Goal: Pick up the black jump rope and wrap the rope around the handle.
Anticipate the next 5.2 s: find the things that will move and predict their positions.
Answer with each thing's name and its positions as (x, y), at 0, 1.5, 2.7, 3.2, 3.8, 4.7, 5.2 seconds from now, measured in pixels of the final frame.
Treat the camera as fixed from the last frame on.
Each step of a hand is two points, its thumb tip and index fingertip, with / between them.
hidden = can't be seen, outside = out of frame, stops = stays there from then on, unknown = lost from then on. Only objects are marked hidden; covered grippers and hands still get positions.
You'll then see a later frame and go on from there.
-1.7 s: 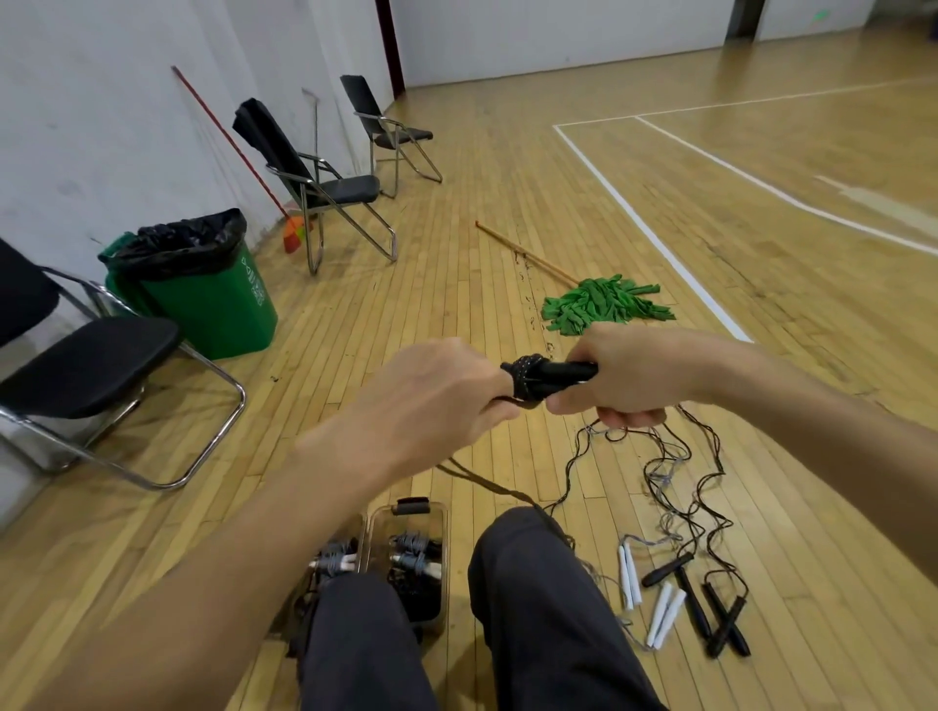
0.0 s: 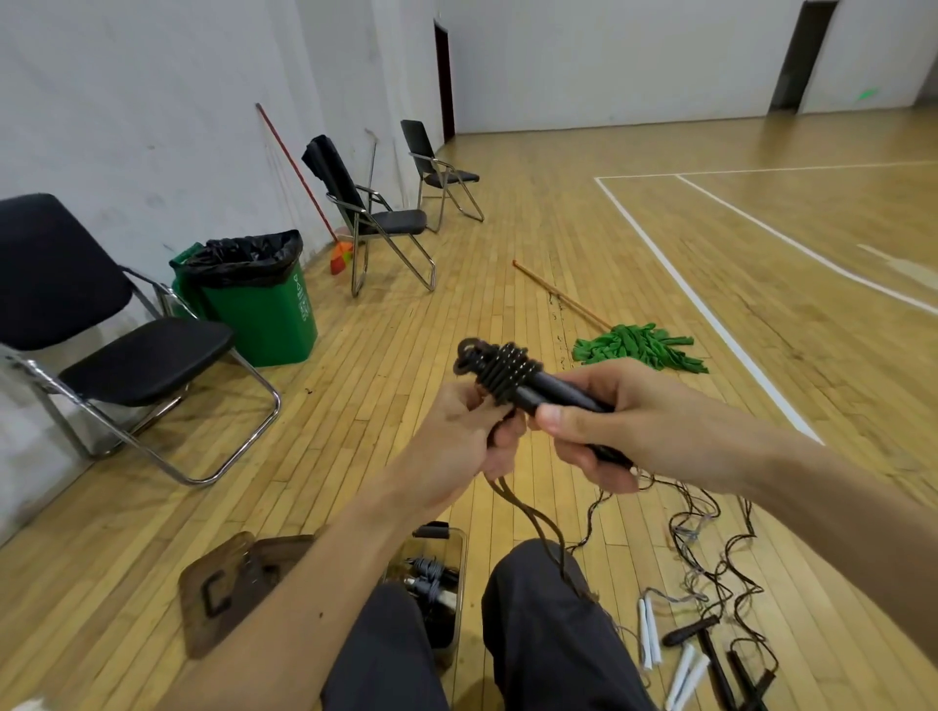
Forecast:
black jump rope: (531, 387) (526, 483) (513, 385) (544, 351) (553, 427) (506, 452) (521, 356)
left hand: (505, 399)/(534, 403) (523, 418)/(506, 410) (504, 399)/(521, 420) (538, 433)/(547, 473) (528, 406)/(517, 398) (542, 375)/(523, 389) (544, 353)/(561, 371)
right hand: (535, 421)/(537, 441) (542, 504)/(578, 511) (531, 427)/(534, 429) (550, 373)/(562, 380) (559, 446)/(575, 449) (536, 488)/(563, 487) (545, 397)/(561, 395)

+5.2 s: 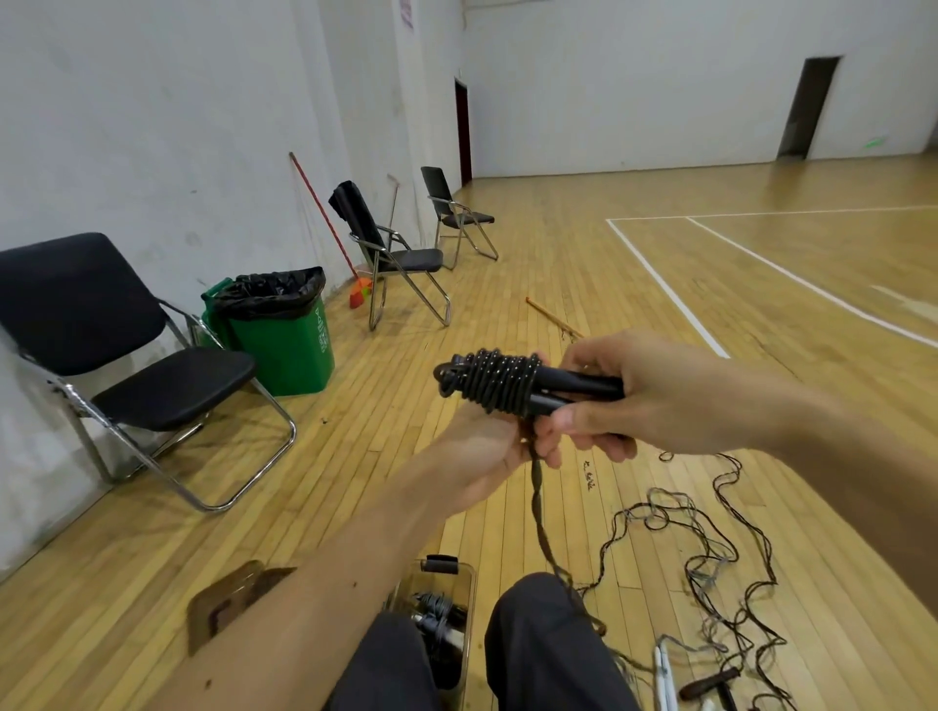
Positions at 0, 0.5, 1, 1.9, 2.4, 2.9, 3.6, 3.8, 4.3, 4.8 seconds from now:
black jump rope: (528, 386) (576, 332) (579, 395) (498, 498) (480, 464) (473, 416) (523, 419) (521, 436) (504, 506) (476, 540)
left hand: (549, 383)/(565, 400) (567, 417)/(590, 457) (565, 409)/(546, 422) (506, 420)/(507, 408) (494, 399)/(496, 419) (466, 424)/(465, 443) (512, 477)/(496, 496) (508, 463)/(484, 472) (506, 460)/(493, 451) (497, 462)/(471, 460)
right hand: (548, 421)/(563, 421) (587, 356)/(592, 348) (587, 412)/(603, 424) (517, 515)/(556, 521) (500, 492)/(519, 498) (483, 464)/(501, 462) (532, 445)/(545, 445) (526, 461)/(543, 462) (522, 529)/(543, 525) (501, 564)/(530, 557)

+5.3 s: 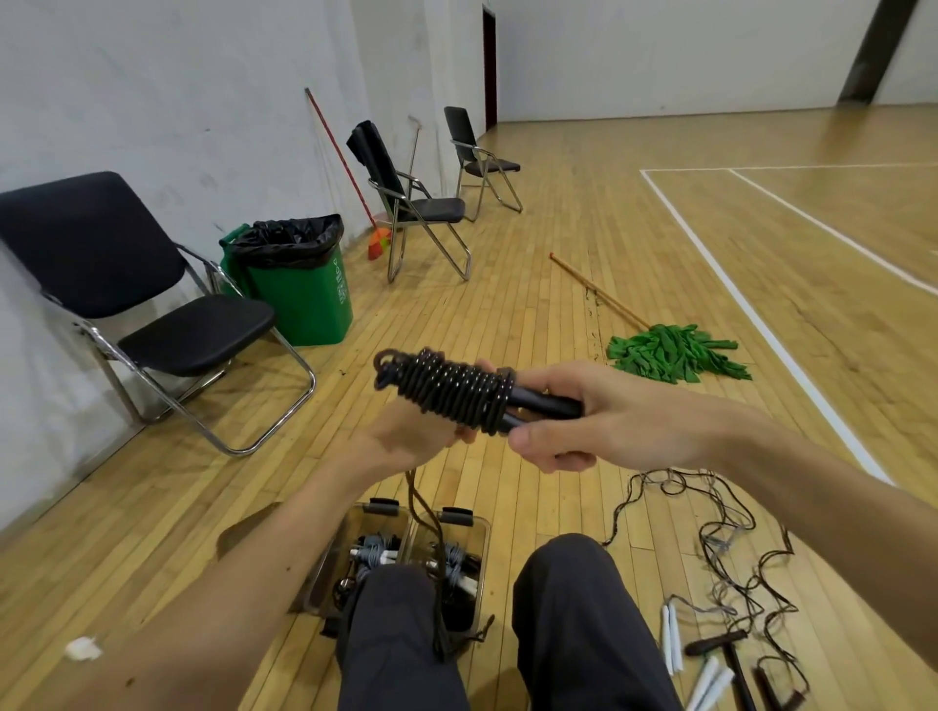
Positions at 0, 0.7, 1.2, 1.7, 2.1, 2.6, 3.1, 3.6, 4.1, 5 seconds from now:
black jump rope: (481, 397) (533, 378) (539, 448) (527, 514) (532, 513) (530, 393) (569, 400) (615, 359) (570, 440) (535, 451)
left hand: (487, 403)/(470, 432) (520, 434)/(517, 439) (533, 444)/(516, 431) (553, 485)/(531, 461) (562, 469)/(549, 455) (538, 385)/(540, 414) (563, 369)/(569, 424) (544, 412)/(547, 439) (569, 425)/(557, 410) (577, 412)/(561, 417)
right hand: (508, 443)/(522, 451) (542, 398)/(560, 415) (539, 463)/(563, 478) (549, 530)/(587, 535) (569, 537)/(598, 533) (564, 438)/(580, 449) (539, 463)/(543, 449) (574, 411)/(618, 398) (561, 489)/(561, 469) (525, 498)/(545, 499)

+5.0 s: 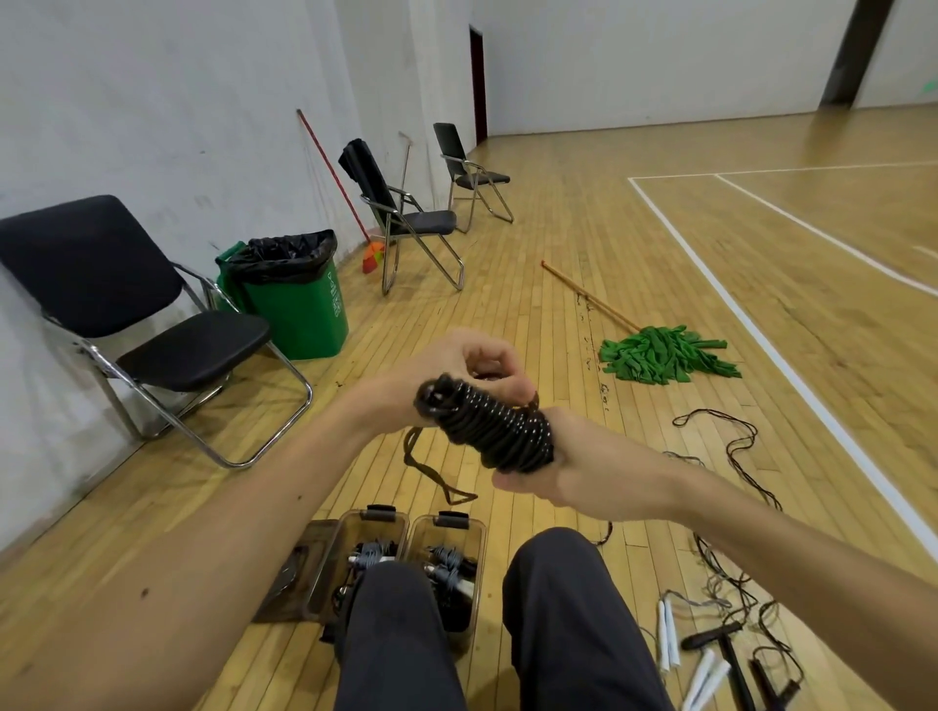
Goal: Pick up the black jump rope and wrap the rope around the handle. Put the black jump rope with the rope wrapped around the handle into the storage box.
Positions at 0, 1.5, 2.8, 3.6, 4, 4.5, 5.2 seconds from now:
black jump rope: (501, 431) (509, 491) (552, 377) (489, 467) (417, 474) (428, 541) (444, 582)
left hand: (538, 394)/(525, 400) (549, 478)/(528, 460) (522, 424)/(523, 398) (492, 482)/(487, 436) (414, 463)/(417, 457) (432, 525)/(431, 532) (445, 580)/(454, 568)
right hand: (493, 475)/(509, 473) (533, 520)/(535, 518) (526, 410)/(549, 418) (486, 484)/(506, 464) (423, 470)/(436, 450) (434, 550)/(442, 520) (448, 577)/(447, 577)

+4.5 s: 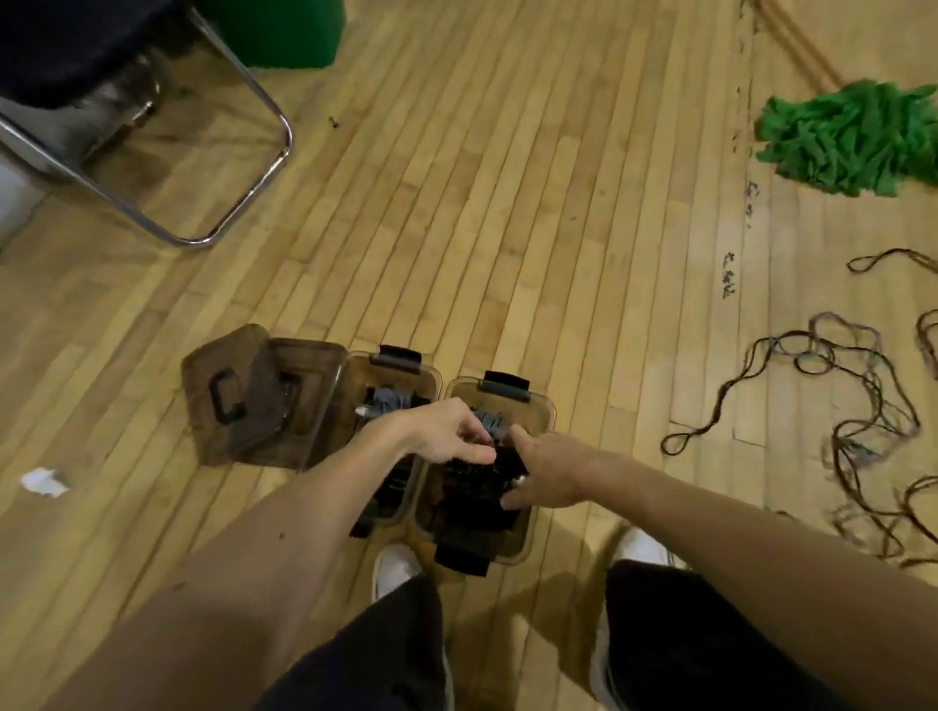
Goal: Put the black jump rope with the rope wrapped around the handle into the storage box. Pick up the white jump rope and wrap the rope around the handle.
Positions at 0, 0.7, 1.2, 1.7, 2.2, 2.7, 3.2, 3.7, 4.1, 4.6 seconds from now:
white jump rope with gray cord: (804, 614) (804, 614) (801, 617) (793, 630) (778, 631) (728, 556) outside hidden hidden hidden
left hand: (496, 452)/(489, 448) (492, 473)/(502, 449) (709, 534)/(706, 537) (725, 577)/(721, 586) (683, 472)/(660, 446) outside/(919, 586) unknown
right hand: (498, 495)/(507, 427) (497, 475)/(493, 466) (736, 569)/(733, 567) (743, 613)/(737, 604) (737, 585)/(740, 593) (870, 490)/(891, 511) unknown

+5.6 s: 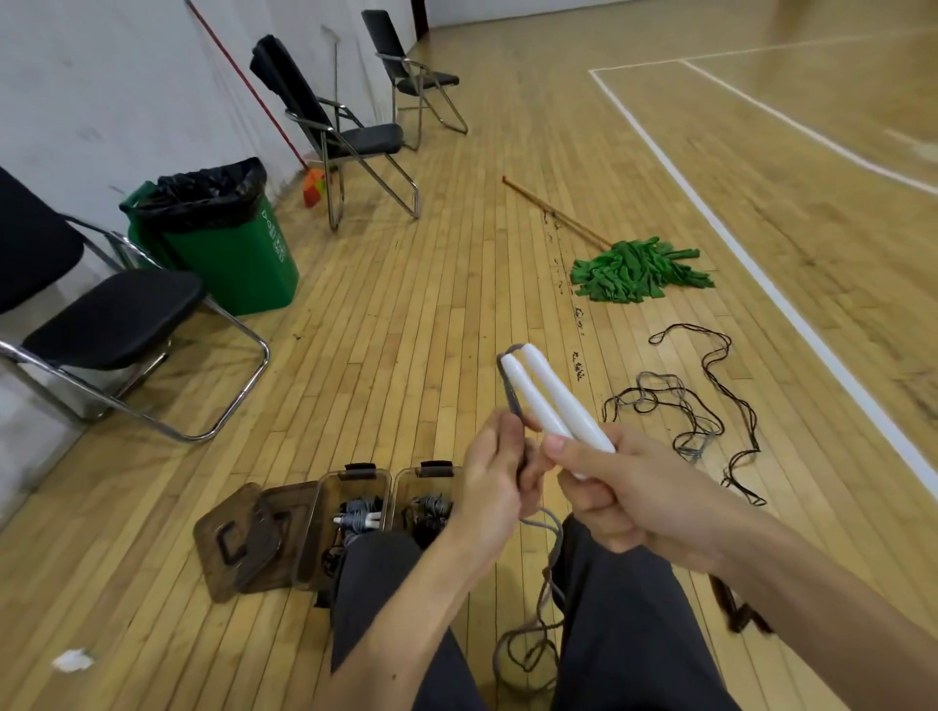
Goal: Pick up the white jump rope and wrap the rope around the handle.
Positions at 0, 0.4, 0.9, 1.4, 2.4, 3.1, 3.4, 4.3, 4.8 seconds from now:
white jump rope with gray cord: (557, 409) (553, 458) (566, 532) (592, 534) (634, 400) (557, 495) (539, 527) (568, 442) (577, 449)
left hand: (510, 404)/(537, 441) (529, 481)/(523, 463) (561, 519)/(539, 515) (628, 502)/(623, 520) (588, 473)/(572, 522) (570, 471)/(537, 481) (545, 453)/(532, 474) (539, 447)/(553, 459) (558, 501)/(547, 525)
right hand: (536, 446)/(546, 479) (545, 486)/(566, 504) (565, 557)/(604, 569) (623, 534)/(642, 567) (634, 380)/(648, 450) (540, 477)/(601, 522) (527, 514)/(600, 542) (560, 491)/(610, 506) (570, 474)/(592, 493)

